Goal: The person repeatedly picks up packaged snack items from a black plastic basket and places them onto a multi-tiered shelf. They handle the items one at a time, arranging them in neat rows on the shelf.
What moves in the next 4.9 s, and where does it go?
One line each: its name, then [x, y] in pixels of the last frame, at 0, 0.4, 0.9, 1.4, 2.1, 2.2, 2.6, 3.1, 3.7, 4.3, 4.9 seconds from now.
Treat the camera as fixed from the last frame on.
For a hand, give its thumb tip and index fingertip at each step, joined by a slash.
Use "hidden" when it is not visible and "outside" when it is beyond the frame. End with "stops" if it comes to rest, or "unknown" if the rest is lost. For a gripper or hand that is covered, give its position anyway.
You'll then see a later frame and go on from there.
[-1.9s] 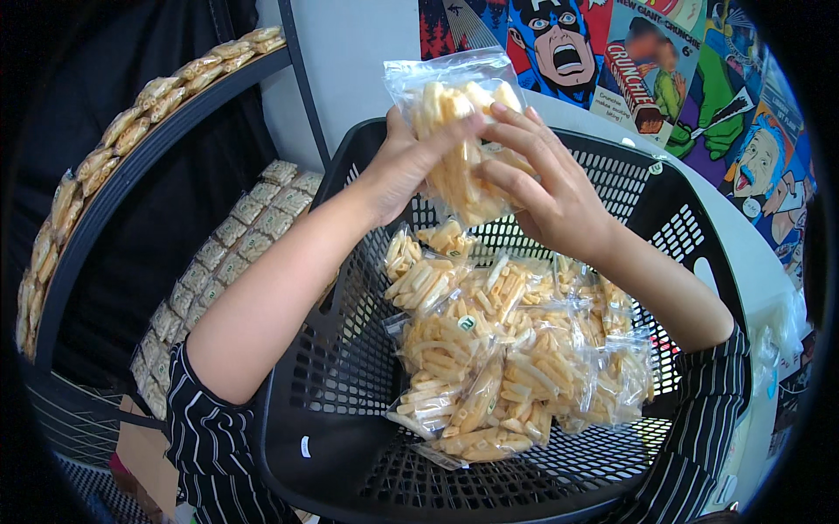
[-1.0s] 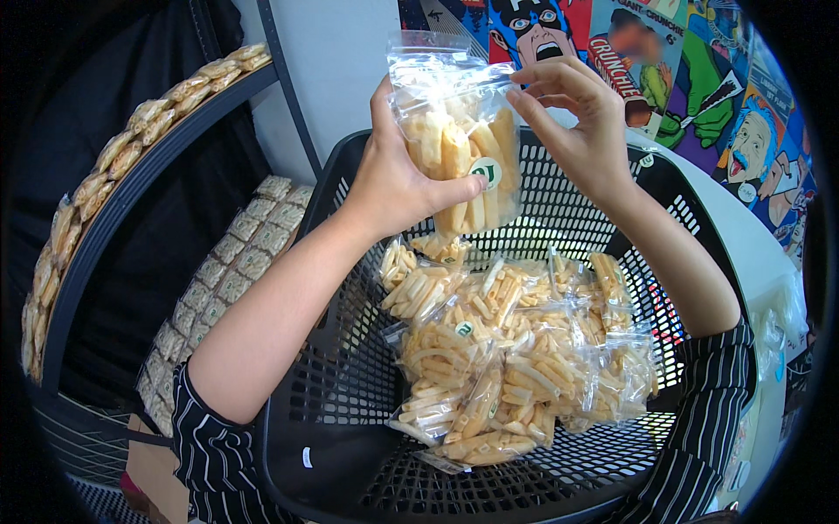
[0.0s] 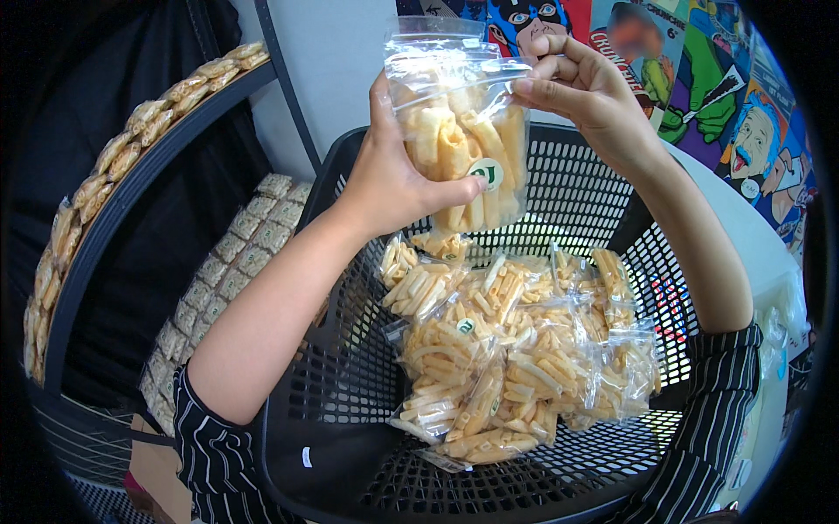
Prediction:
clear bag of yellow snack sticks: [465, 155] [467, 168] [456, 123] [140, 174] hidden hidden hidden hidden hidden hidden hidden
clear bag of yellow snack sticks: hidden hidden hidden hidden [79, 399] [69, 398] [122, 455] [119, 489] [125, 503] [108, 477] hidden
clear bag of yellow snack sticks: hidden hidden hidden hidden hidden [85, 396] [142, 458] [134, 481] [139, 497] [123, 470] [113, 477]
left hand: [477, 182]/[399, 67] [479, 193]/[416, 80] [466, 157]/[394, 58] [241, 195]/[161, 40] [58, 413]/[53, 362] [73, 424]/[69, 389] [129, 473]/[125, 461] [124, 499]/[125, 496] [128, 513]/[129, 511] [115, 501]/[113, 485] [101, 490]/[95, 469]
right hand: [523, 83]/[521, 53] [515, 99]/[503, 52] [477, 39]/outside unknown

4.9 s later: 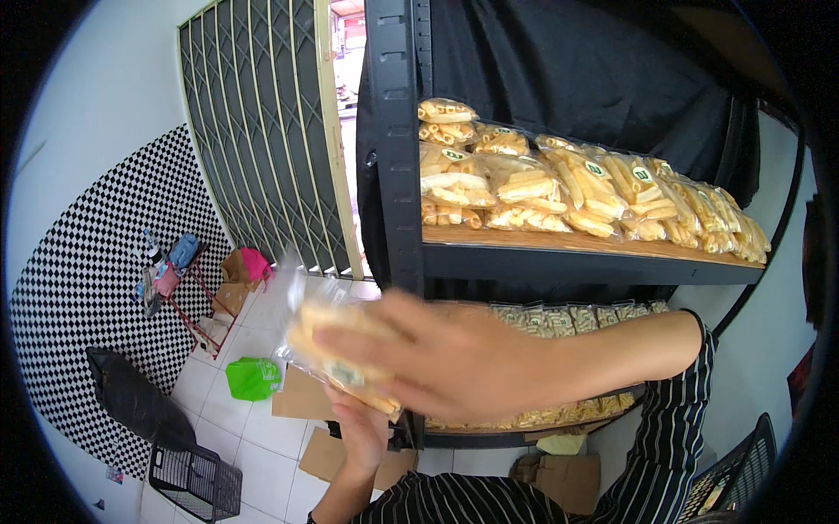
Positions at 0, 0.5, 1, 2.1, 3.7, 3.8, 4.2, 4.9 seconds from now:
clear bag of yellow snack sticks: [334, 343] [538, 99] [504, 123] hidden hidden hidden hidden hidden
clear bag of yellow snack sticks: [339, 374] [314, 360] [316, 366] [471, 183] hidden hidden hidden hidden
left hand: [326, 401]/[335, 355] [323, 384]/[291, 361] [321, 388]/[293, 366] [400, 425]/[346, 365] [409, 421]/[403, 393] [462, 432]/[462, 406] [615, 494]/[628, 463] unknown
right hand: [389, 379]/[334, 302] [538, 81]/[553, 82] [498, 105]/[502, 124] [537, 198]/[560, 74] unknown

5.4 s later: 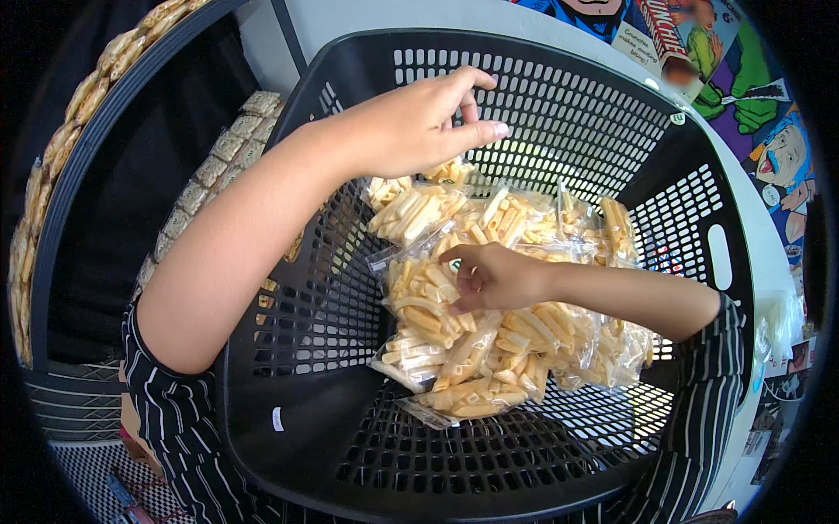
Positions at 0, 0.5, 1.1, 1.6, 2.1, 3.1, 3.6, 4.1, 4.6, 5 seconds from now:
clear bag of yellow snack sticks: [430, 291] [483, 206] [477, 120] [446, 72] [441, 105] [438, 128] [423, 131] [413, 30] [421, 56] [430, 72]
clear bag of yellow snack sticks: [468, 351] [468, 351] [468, 351] [468, 351] [477, 289] hidden hidden hidden [491, 91] [490, 119]
clear bag of yellow snack sticks: [472, 398] [472, 398] [472, 398] [472, 398] [472, 398] [472, 398] [462, 400] [473, 164] [535, 65] [531, 68]
left hand: [500, 132]/[489, 93] [465, 251]/[519, 120] [491, 142]/[489, 96] [462, 81]/[436, 35] [468, 105]/[456, 79] [470, 133]/[464, 55] [458, 136]/[450, 47] [432, 63]/[412, 35] [402, 24]/[441, 42] [404, 43]/[440, 58]
right hand: [458, 311]/[448, 263] [500, 182]/[491, 146] [544, 79]/[529, 86] [493, 255]/[472, 219] [499, 249]/[490, 247] [470, 333]/[463, 311] [476, 412]/[466, 392] [576, 104]/[550, 108] [588, 39]/[571, 41] [579, 40]/[559, 41]

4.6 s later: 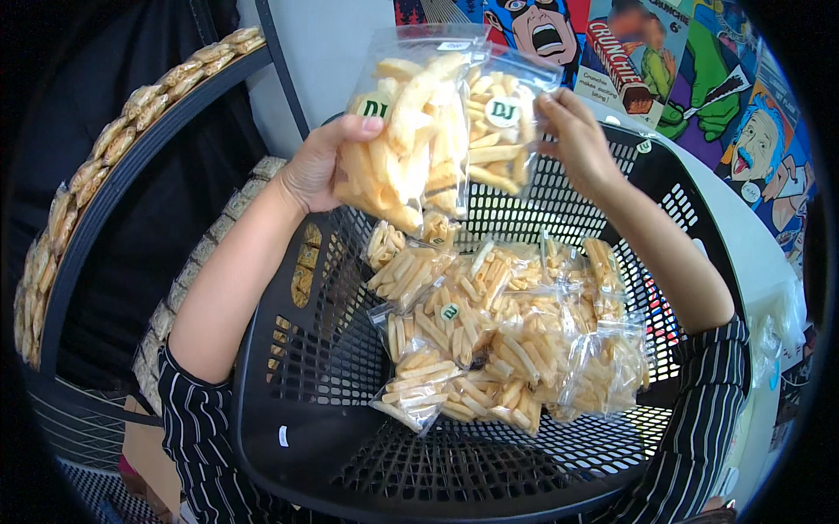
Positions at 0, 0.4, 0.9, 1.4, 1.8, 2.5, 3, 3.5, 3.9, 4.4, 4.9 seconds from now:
clear bag of yellow snack sticks: [397, 138] [405, 150] [408, 145] [421, 150] [428, 153] [438, 145] [409, 134] [419, 140] [428, 141] [428, 147] [426, 153]
clear bag of yellow snack sticks: [446, 164] [448, 185] [452, 180] hidden hidden hidden [457, 176] [462, 186] hidden hidden hidden
clear bag of yellow snack sticks: [502, 127] [493, 134] [491, 127] [488, 112] [488, 77] [477, 77] [485, 101] [497, 106] [505, 104] [507, 108] [509, 115]
left hand: [379, 115]/[416, 120] [381, 130]/[417, 134] [389, 141]/[419, 135] [410, 166]/[425, 120] [430, 181]/[428, 103] [435, 183]/[415, 101] [402, 144]/[419, 114] [409, 160]/[426, 116] [413, 168]/[428, 109] [416, 177]/[430, 113] [409, 181]/[433, 116]
right hand: [543, 95]/[531, 99] [530, 100]/[515, 104] [544, 78]/[536, 75] [530, 84]/[530, 96] [531, 79]/[521, 91] [533, 71]/[523, 82] [533, 56]/[530, 62] [531, 58]/[533, 66] [530, 56]/[533, 65] [528, 61]/[537, 72] [535, 74]/[541, 54]

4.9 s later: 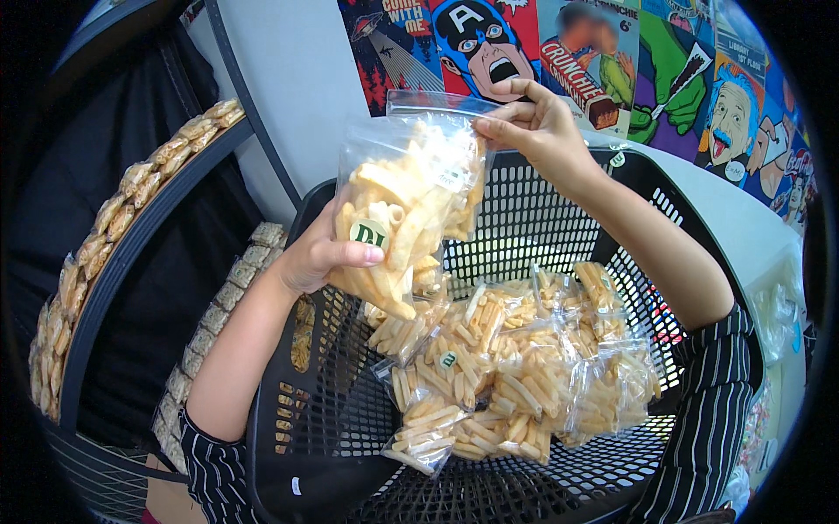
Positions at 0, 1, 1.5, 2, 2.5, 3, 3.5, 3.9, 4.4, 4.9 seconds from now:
clear bag of yellow snack sticks: [391, 223] [373, 216] [338, 184] [100, 222] [72, 449] outside outside [146, 516] [142, 499] [131, 477]
clear bag of yellow snack sticks: hidden [415, 246] [247, 335] [128, 404] [77, 435] outside outside [147, 488] [74, 450] [31, 271]
clear bag of yellow snack sticks: [461, 173] [446, 171] [404, 115] hidden hidden [34, 308] [45, 322] [38, 349] stops
left hand: [375, 256]/[396, 183] [361, 242]/[388, 185] [330, 208]/[347, 137] [89, 312]/[102, 142] unknown
right hand: [485, 122]/[490, 96] [477, 107]/[472, 77] [418, 43]/[419, 9] unknown

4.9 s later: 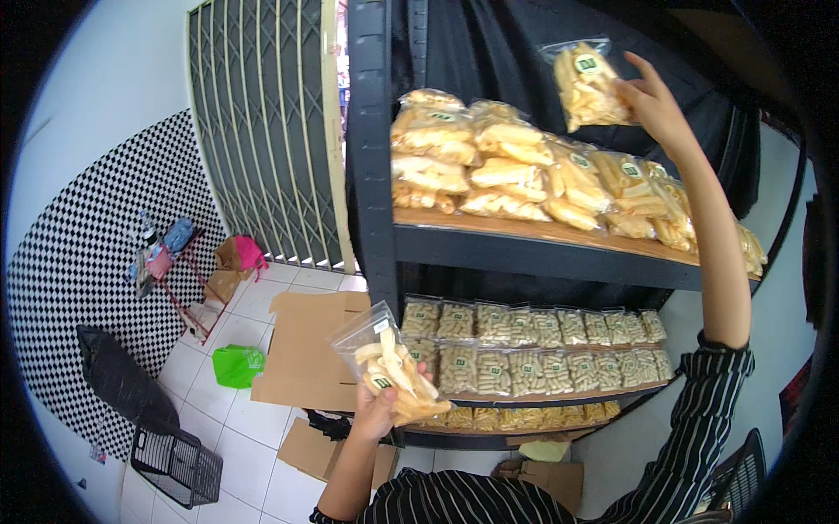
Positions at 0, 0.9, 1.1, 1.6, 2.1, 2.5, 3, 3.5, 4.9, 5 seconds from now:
clear bag of yellow snack sticks: [391, 371] [389, 351] [415, 349] [428, 358] [623, 107] [567, 139] stops
clear bag of yellow snack sticks: [590, 85] [546, 125] [554, 125] [554, 125] [554, 125] hidden hidden hidden hidden hidden
left hand: [389, 388]/[394, 350] [392, 363]/[395, 332] [413, 361]/[414, 328] [426, 387]/[426, 347] [409, 392]/[429, 354] [404, 394]/[420, 363] [409, 392]/[418, 370] unknown
right hand: [615, 83]/[620, 60] [556, 116]/[566, 130] [583, 89]/[585, 90] [464, 385]/[455, 299] [651, 94]/[655, 82] [588, 121]/[583, 119] [567, 163]/[572, 131] [564, 164]/[571, 131] unknown

